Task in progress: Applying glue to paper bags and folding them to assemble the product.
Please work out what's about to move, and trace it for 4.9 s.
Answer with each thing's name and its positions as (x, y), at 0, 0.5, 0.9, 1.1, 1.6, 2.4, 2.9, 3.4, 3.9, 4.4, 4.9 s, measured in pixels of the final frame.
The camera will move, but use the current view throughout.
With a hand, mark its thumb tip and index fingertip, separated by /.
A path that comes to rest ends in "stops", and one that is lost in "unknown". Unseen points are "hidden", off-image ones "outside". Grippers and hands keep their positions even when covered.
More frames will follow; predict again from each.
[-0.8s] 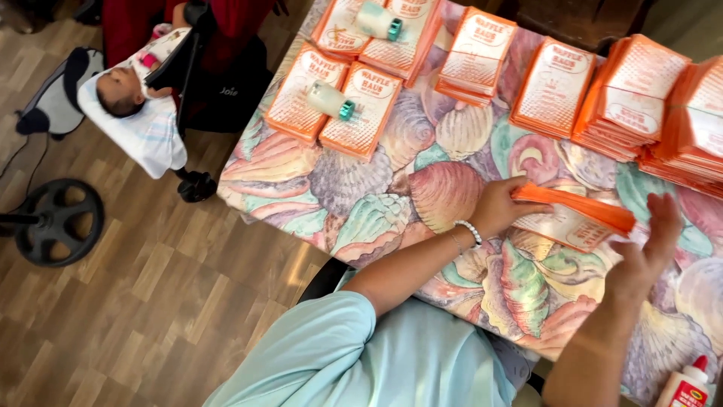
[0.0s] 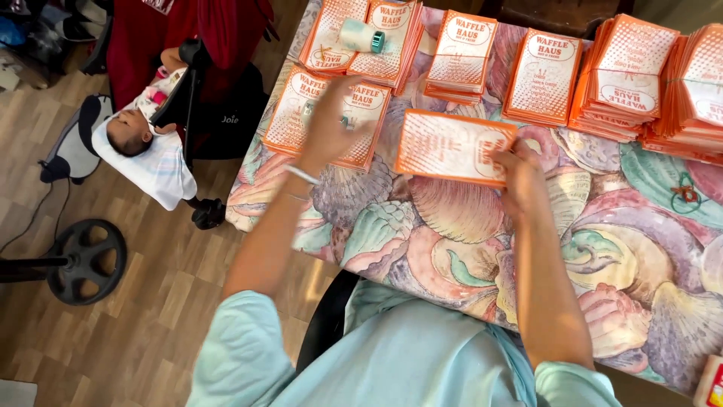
thin stack of orange and white paper bags: (455, 147) (424, 124) (337, 104) (312, 112) (319, 124) (315, 122) (319, 119) (319, 120) (328, 115) stops
small jar with teal lid: (329, 116) (319, 108) (272, 62) (290, 88) (320, 116) (324, 110) stops
left hand: (372, 125)/(369, 86) (316, 122)/(323, 93) (275, 85)/(272, 43) (292, 106)/(294, 68) (312, 129)/(321, 101) (290, 146)/(309, 74) (293, 145)/(303, 103) (292, 142)/(314, 81) (361, 102)/(363, 73) (528, 98)/(523, 66) (549, 130)/(581, 113)
right hand: (491, 157)/(494, 134) (459, 135)/(465, 117) (373, 118)/(377, 106) (348, 119)/(348, 106) (349, 123)/(354, 120) (342, 148)/(341, 77) (342, 151)/(339, 82) (337, 148)/(343, 82) (541, 111)/(563, 91) (558, 129)/(577, 106) (573, 148)/(587, 127)

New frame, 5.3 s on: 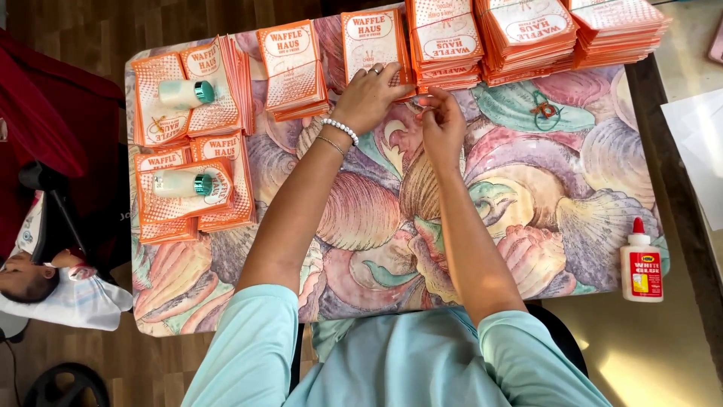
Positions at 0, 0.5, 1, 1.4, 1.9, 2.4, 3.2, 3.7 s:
left hand: (395, 102)/(411, 88) (384, 98)/(404, 92) (391, 103)/(403, 98) (392, 104)/(401, 101) (393, 110)/(392, 103) (391, 113)/(386, 106) (385, 105)/(382, 101) (392, 106)/(380, 110)

